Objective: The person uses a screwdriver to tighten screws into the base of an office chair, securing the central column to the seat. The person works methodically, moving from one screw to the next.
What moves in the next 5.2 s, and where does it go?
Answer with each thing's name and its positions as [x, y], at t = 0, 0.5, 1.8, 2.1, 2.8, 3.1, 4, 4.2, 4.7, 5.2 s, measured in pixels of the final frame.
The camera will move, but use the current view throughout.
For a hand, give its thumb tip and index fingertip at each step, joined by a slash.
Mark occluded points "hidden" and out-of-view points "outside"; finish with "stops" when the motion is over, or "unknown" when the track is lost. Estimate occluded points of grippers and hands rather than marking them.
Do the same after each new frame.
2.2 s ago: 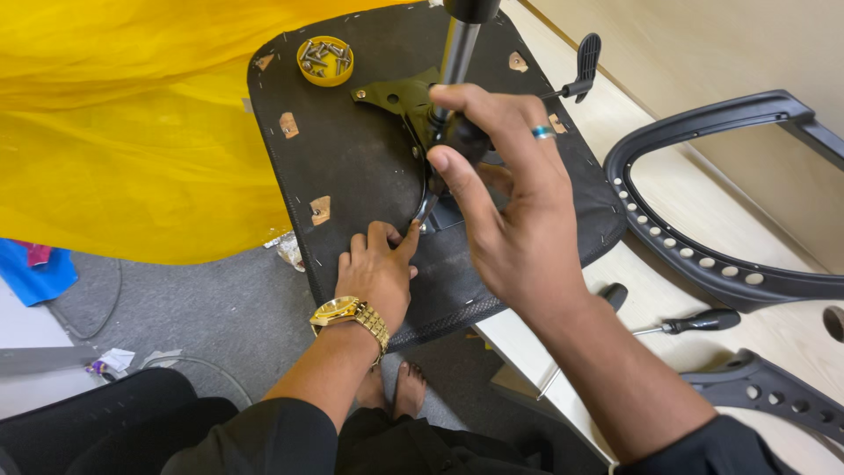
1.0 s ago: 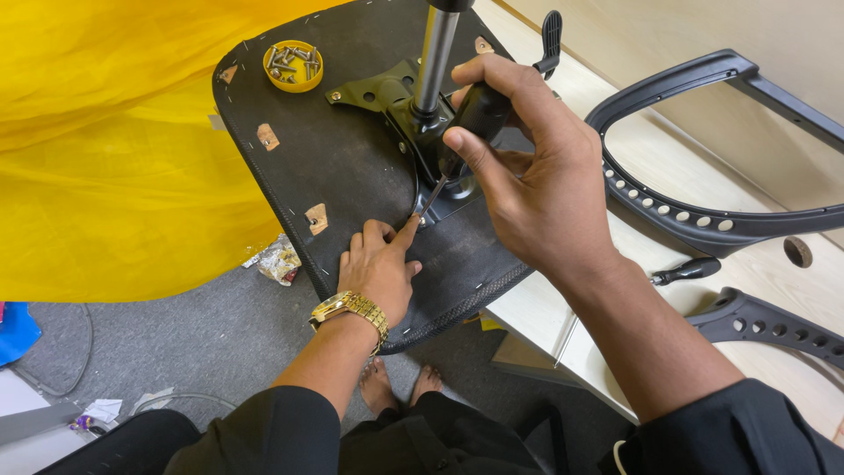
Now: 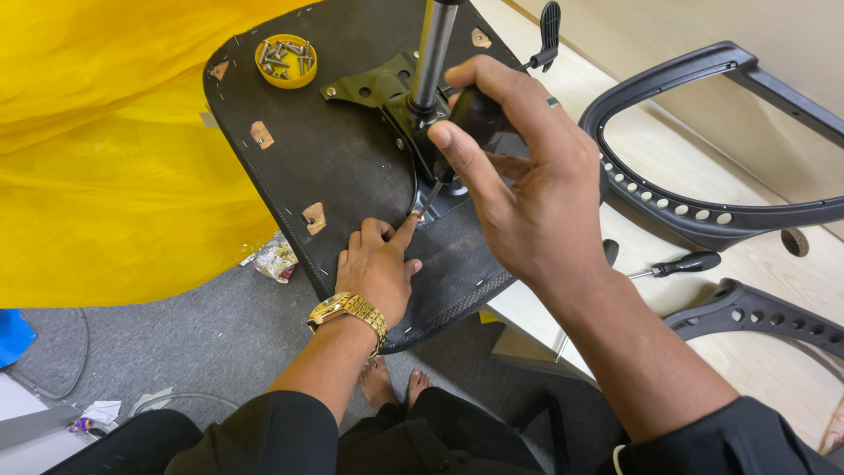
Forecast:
black-handled screwdriver: [466, 135] [438, 129] [479, 134] [493, 117] [479, 140] [490, 130] [517, 119] [517, 118] [502, 134] [505, 138]
small silver screw: [419, 216] [421, 220] [420, 228] [424, 225] [424, 230] stops
left hand: [416, 266]/[414, 215] [418, 269]/[415, 220] [416, 272]/[413, 223] [421, 267]/[417, 223] [422, 238]/[416, 231] [425, 240]/[421, 237] stops
right hand: [435, 132]/[454, 73] [425, 137]/[410, 98] [490, 102]/[463, 59] [479, 121]/[466, 80] [481, 147]/[455, 104] [473, 137]/[464, 92] [503, 112]/[494, 73] [537, 123]/[505, 74] [502, 129]/[478, 90] [506, 124]/[481, 94]

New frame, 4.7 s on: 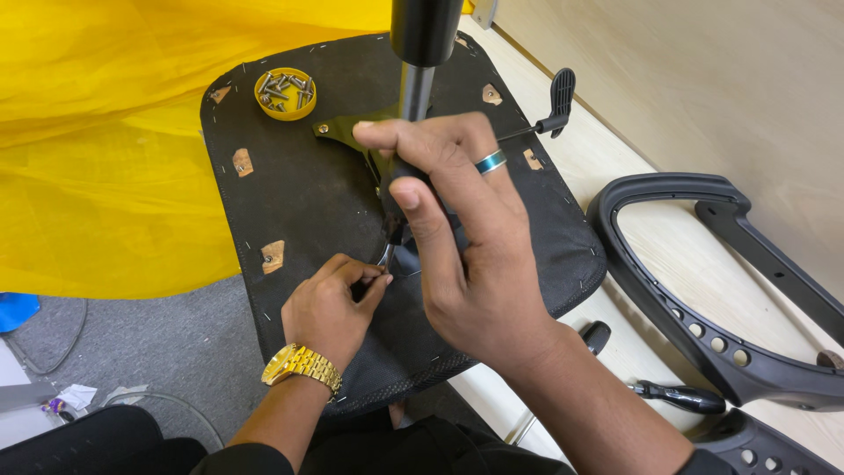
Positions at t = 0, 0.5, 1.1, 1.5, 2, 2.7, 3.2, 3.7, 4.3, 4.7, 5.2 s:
black-handled screwdriver: [398, 191] [396, 197] [403, 199] [368, 206] [376, 219] [374, 209] [368, 212] [353, 232] [371, 213] [379, 216] [385, 200]
right hand: [397, 185]/[373, 140] [394, 182]/[372, 145] [386, 210]/[374, 168] [359, 216]/[346, 188] [343, 237]/[343, 185] [368, 192]/[353, 161] [365, 196]/[342, 172] [308, 249]/[309, 205] [331, 213]/[324, 164] [339, 210]/[342, 173] [377, 207]/[362, 157]

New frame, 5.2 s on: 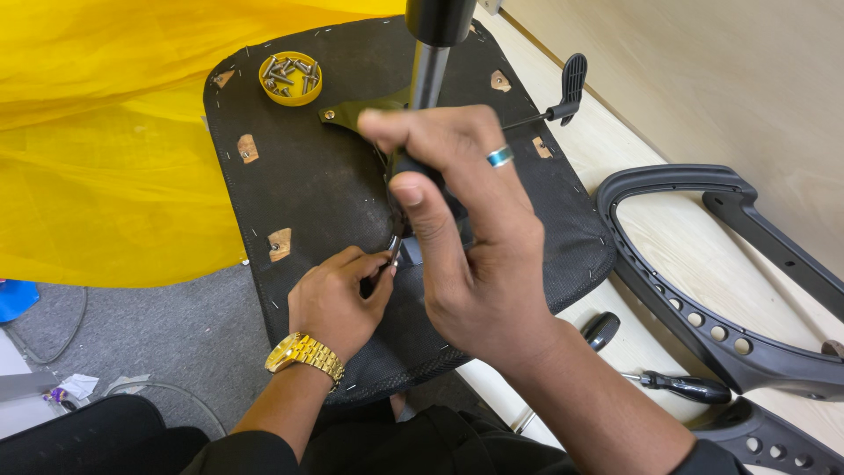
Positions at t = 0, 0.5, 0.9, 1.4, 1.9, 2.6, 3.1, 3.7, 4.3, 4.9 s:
black-handled screwdriver: [406, 178] [409, 189] [408, 178] [383, 207] [398, 186] [408, 176] [424, 174] [419, 204] [402, 198] [424, 190]
right hand: [398, 185]/[383, 133] [420, 180]/[389, 150] [417, 165]/[393, 126] [383, 201]/[361, 160] [375, 197]/[369, 159] [388, 201]/[396, 113] [409, 197]/[411, 128] [386, 220]/[388, 167] [408, 211]/[390, 162] [393, 207]/[395, 155]

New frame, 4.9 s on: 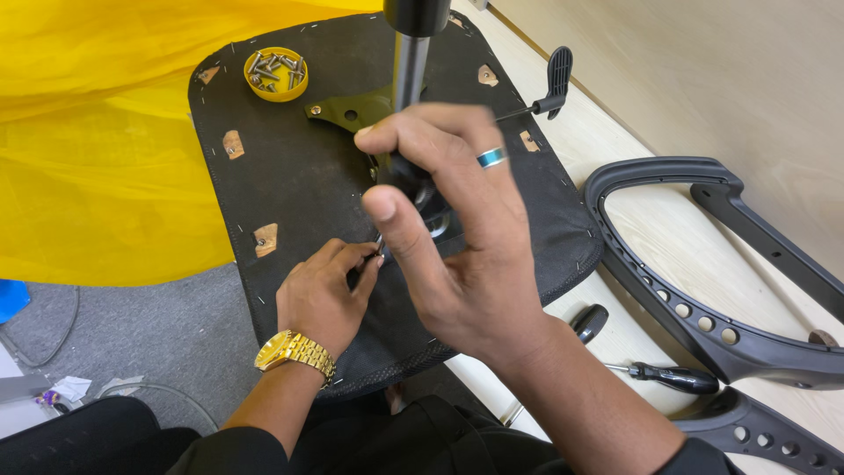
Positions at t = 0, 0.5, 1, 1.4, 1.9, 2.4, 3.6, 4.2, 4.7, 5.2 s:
black-handled screwdriver: [405, 175] [408, 177] [384, 179] [375, 186] [394, 183] [382, 175] [417, 168] [444, 166] [420, 162] [402, 168]
right hand: [375, 193]/[376, 141] [378, 177]/[383, 143] [372, 194]/[356, 147] [384, 188]/[356, 148] [393, 174]/[372, 150] [370, 185]/[351, 152] [431, 156]/[399, 131] [419, 169]/[428, 108] [394, 174]/[393, 107] [394, 178]/[380, 111]

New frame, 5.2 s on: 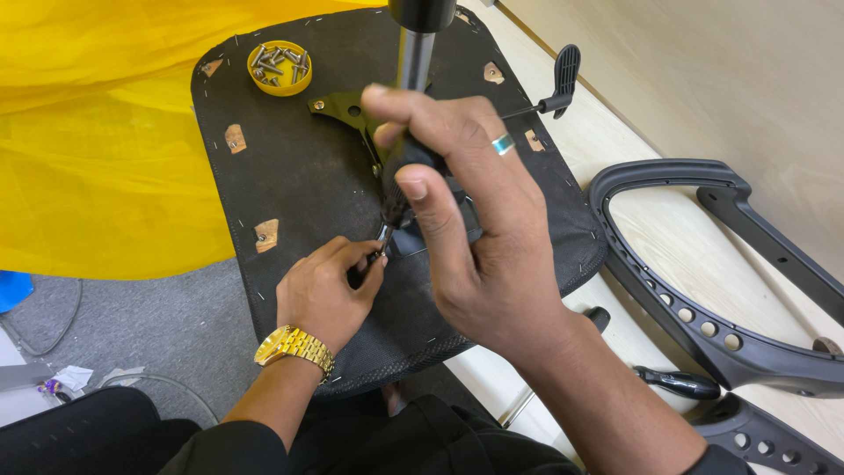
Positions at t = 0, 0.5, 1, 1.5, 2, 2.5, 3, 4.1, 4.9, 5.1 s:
black-handled screwdriver: [406, 166] [390, 185] [405, 194] [401, 177] [401, 173] [410, 172] [409, 192] [407, 181] [403, 170] [408, 186]
right hand: [398, 177]/[384, 107] [372, 202]/[353, 158] [363, 216]/[369, 140] [390, 190]/[372, 135] [403, 180]/[385, 116] [396, 185]/[390, 114] [360, 227]/[380, 141] [401, 189]/[387, 130] [393, 189]/[396, 125] [368, 199]/[379, 140]

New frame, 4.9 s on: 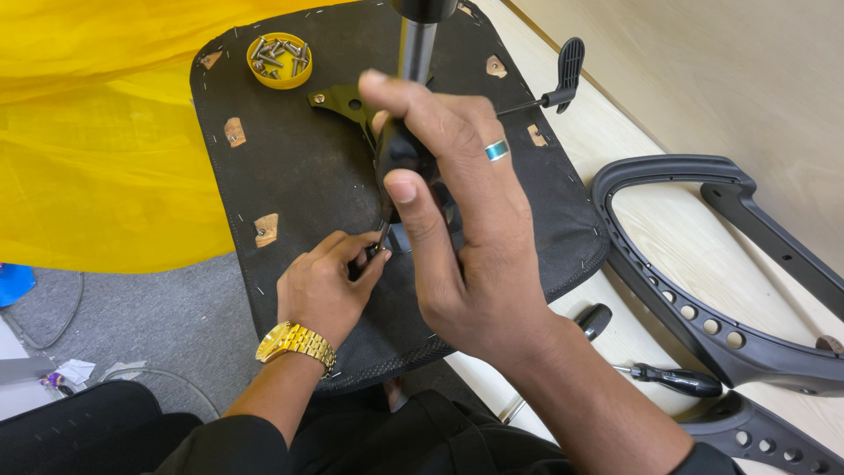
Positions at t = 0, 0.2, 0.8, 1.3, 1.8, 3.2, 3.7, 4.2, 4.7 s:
black-handled screwdriver: [400, 158] [405, 175] [411, 150] [392, 162] [392, 162] [391, 168] [408, 149] [400, 166] [388, 171]
right hand: [389, 178]/[392, 112] [364, 188]/[375, 128] [414, 150]/[398, 99] [393, 156]/[377, 107] [381, 171]/[366, 125] [352, 187]/[357, 131] [378, 160]/[391, 80] [359, 174]/[378, 113] [345, 177]/[356, 124]

